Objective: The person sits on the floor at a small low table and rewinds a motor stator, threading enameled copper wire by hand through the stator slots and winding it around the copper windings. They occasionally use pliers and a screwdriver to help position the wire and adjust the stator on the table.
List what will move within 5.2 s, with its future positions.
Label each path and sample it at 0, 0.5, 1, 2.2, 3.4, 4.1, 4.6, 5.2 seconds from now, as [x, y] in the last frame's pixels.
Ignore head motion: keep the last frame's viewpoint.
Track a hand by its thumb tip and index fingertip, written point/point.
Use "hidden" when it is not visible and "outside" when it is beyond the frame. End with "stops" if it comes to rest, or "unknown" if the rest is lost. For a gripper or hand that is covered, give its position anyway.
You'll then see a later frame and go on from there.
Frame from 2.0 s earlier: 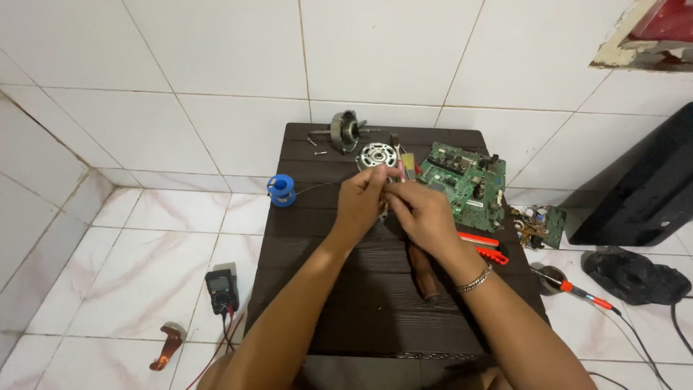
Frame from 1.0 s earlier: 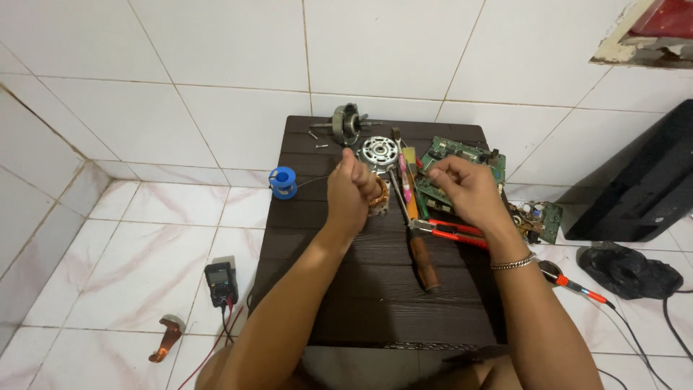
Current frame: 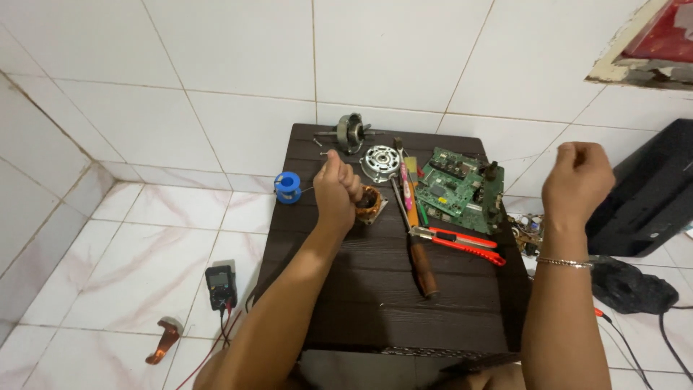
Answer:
thin enameled copper wire: [449, 149] [419, 171] [389, 193] hidden hidden [391, 206] [401, 199] [406, 195]
left hand: [327, 151]/[335, 179] [329, 154]/[340, 184] [360, 156]/[372, 184] [375, 182]/[395, 176] [380, 178]/[395, 168] [384, 179]/[395, 202] [392, 183]/[400, 205] [404, 195]/[394, 209]
right hand: [569, 148]/[566, 153] [378, 213]/[372, 185] [412, 210]/[407, 207] [384, 204]/[381, 186] [380, 210]/[383, 208] [398, 216]/[399, 217] [410, 210]/[406, 208] [413, 199]/[406, 198]

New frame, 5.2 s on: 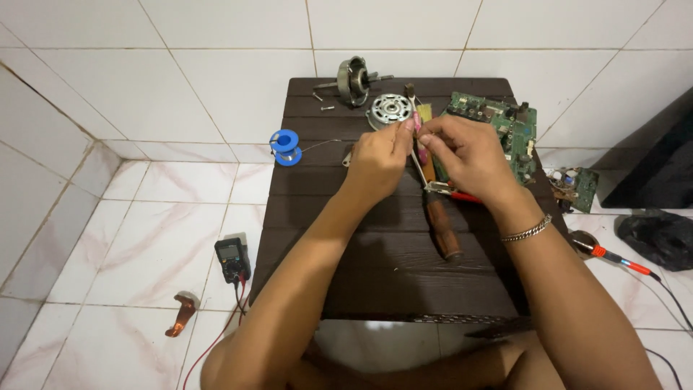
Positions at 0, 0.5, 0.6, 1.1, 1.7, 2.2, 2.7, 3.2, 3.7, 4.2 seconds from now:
copper-wound motor stator: [351, 158] [351, 158] [351, 158] [351, 158] [351, 158] [351, 158] [351, 158] [369, 163] stops
thin enameled copper wire: [417, 132] [422, 119] [414, 124] [389, 142] [386, 129] [412, 128] [391, 141] stops
left hand: [415, 131]/[404, 151] [420, 117]/[404, 128] [413, 115]/[414, 115] [387, 107]/[417, 116] [342, 94]/[358, 130] [400, 134]/[395, 138] [386, 132]/[384, 135] [365, 141]/[364, 147] [366, 147]/[367, 150] [367, 144]/[369, 150]
right hand: [426, 137]/[418, 137] [432, 124]/[426, 120] [422, 133]/[414, 127] [389, 155]/[391, 131] [413, 145]/[407, 142] [423, 133]/[417, 136] [399, 153]/[395, 158] [404, 145]/[397, 147] stops

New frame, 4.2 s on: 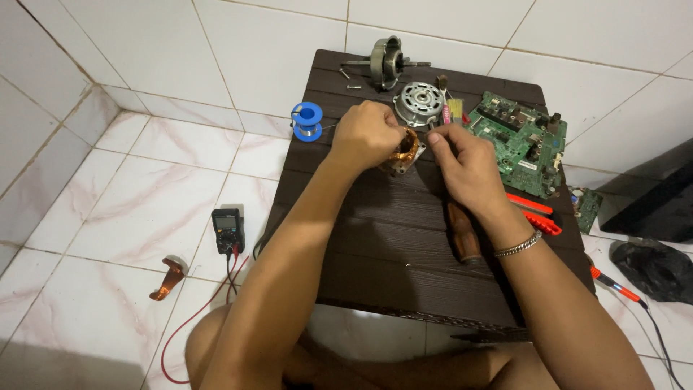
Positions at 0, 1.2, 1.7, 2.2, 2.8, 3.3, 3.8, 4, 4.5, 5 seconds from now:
thin enameled copper wire: [419, 132] [420, 130] [420, 130] [416, 144] [413, 160] [429, 141] [500, 105] [426, 133] [428, 146] [476, 116]
left hand: [395, 130]/[395, 137] [388, 126]/[393, 131] [385, 131]/[393, 139] [387, 134]/[397, 138] [399, 142]/[403, 150] [412, 105]/[389, 126] [404, 97]/[382, 119] [409, 97]/[385, 122] [406, 101]/[390, 114] [408, 106]/[386, 122]
right hand: [435, 135]/[425, 140] [444, 134]/[444, 139] [441, 134]/[441, 139] [428, 152]/[427, 150] [420, 173]/[420, 176] [450, 161]/[450, 168] [615, 103]/[622, 104] [446, 150]/[454, 133] [449, 174]/[443, 173] [573, 111]/[562, 112]

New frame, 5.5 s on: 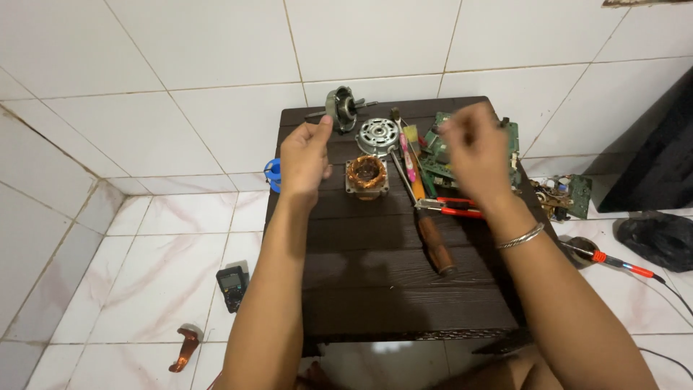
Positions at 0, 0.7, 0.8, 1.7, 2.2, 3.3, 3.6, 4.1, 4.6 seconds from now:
copper-wound motor stator: [366, 177] [366, 177] [366, 177] [366, 177] [366, 177] [366, 177] [366, 177] [378, 180] [380, 180]
thin enameled copper wire: [390, 125] [401, 176] [408, 164] [359, 142] [382, 163] [385, 160] [390, 168] [407, 154] [423, 149]
left hand: [325, 120]/[329, 138] [284, 108]/[278, 104] [288, 110]/[279, 104] [355, 140]/[352, 137] [352, 138]/[350, 135] [371, 158]/[366, 156] [373, 159]/[368, 157] [373, 174]/[378, 170] [385, 192]/[380, 175]
right hand: [446, 121]/[449, 122] [420, 187]/[418, 181] [432, 176]/[433, 174] [470, 117]/[476, 80] [401, 187]/[406, 182] [393, 182]/[397, 168] [408, 189]/[404, 186] [419, 151]/[414, 151] [442, 142]/[437, 142]

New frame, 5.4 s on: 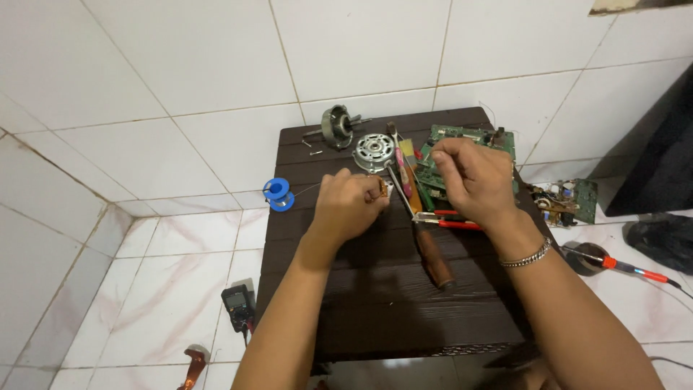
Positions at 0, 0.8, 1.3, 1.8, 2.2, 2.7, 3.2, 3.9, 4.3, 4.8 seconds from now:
thin enameled copper wire: [431, 155] [406, 145] [338, 128] [356, 125] [405, 125] [415, 133] [426, 127] [392, 135] [403, 153] [377, 161]
left hand: [392, 203]/[373, 202] [383, 203]/[374, 202] [395, 201]/[375, 204] [385, 188]/[375, 197] [385, 204]/[382, 196] [385, 197]/[385, 190] [386, 193]/[383, 187] [395, 188]/[389, 192] [366, 166]/[363, 171] [369, 157]/[388, 141]
right hand: [435, 151]/[433, 152] [413, 141]/[410, 140] [333, 125]/[337, 128] [362, 125]/[361, 122] [408, 122]/[405, 121] [418, 128]/[417, 126] [428, 123]/[428, 122] [394, 127]/[392, 127] [422, 143]/[427, 144] [373, 171]/[368, 162]

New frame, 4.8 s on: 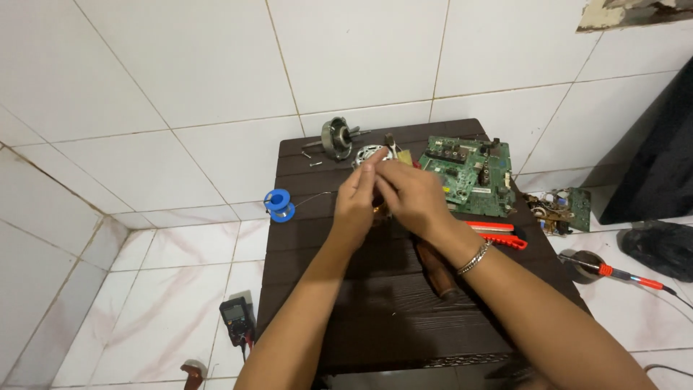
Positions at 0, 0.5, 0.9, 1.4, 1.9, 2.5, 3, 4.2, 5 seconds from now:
thin enameled copper wire: [378, 169] [381, 155] [378, 161] [373, 169] [369, 177] [395, 162] [387, 165] [393, 168] [379, 173]
left hand: [370, 165]/[388, 149] [314, 161]/[334, 170] [383, 169]/[395, 187] [376, 157]/[377, 152] [322, 157]/[346, 173] [385, 170]/[396, 190] [385, 167]/[386, 155] [390, 173]/[390, 191] [370, 166]/[370, 165]
right hand: [374, 178]/[369, 170] [425, 149]/[426, 148] [406, 161]/[403, 155] [384, 179]/[379, 169] [388, 185]/[388, 182] [404, 159]/[399, 156] [391, 168]/[382, 163] [399, 169]/[397, 165] [391, 177]/[388, 178]

